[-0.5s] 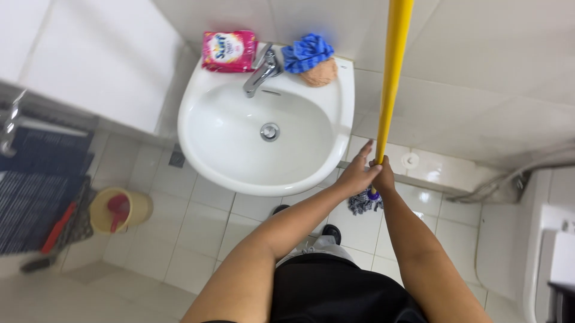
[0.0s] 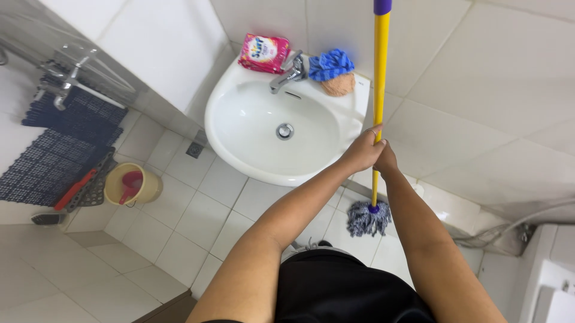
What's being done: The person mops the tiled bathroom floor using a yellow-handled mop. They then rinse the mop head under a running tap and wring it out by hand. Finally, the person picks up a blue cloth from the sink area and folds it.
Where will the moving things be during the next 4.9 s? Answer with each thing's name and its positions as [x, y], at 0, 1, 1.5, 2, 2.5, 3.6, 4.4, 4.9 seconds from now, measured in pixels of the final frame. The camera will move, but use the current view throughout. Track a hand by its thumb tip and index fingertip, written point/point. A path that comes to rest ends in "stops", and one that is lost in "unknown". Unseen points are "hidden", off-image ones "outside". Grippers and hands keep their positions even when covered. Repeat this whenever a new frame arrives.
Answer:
blue striped cloth: [331, 65] [336, 58] [301, 117] [210, 187] [117, 212] [93, 177] [77, 166] [27, 213]
left hand: [383, 139]/[376, 119] [332, 65]/[329, 49] [283, 92]/[275, 68] [180, 163]/[169, 155] [82, 200]/[67, 186] [45, 199]/[38, 198] [61, 198]/[70, 195] [4, 232]/[18, 229]
right hand: [369, 149]/[376, 147] [379, 172]/[389, 160] [328, 153]/[340, 124] [230, 198]/[229, 172] [149, 200]/[155, 196] [118, 157]/[121, 153] [71, 151]/[63, 141] [25, 204]/[15, 183]

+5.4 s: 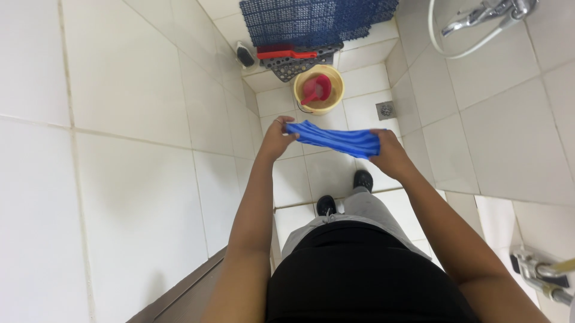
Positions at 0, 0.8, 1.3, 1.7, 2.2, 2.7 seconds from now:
blue striped cloth: [334, 140] [310, 26] outside outside outside hidden
left hand: [296, 134]/[293, 121] [259, 42]/[255, 43] outside outside unknown
right hand: [370, 157]/[373, 129] outside outside outside unknown

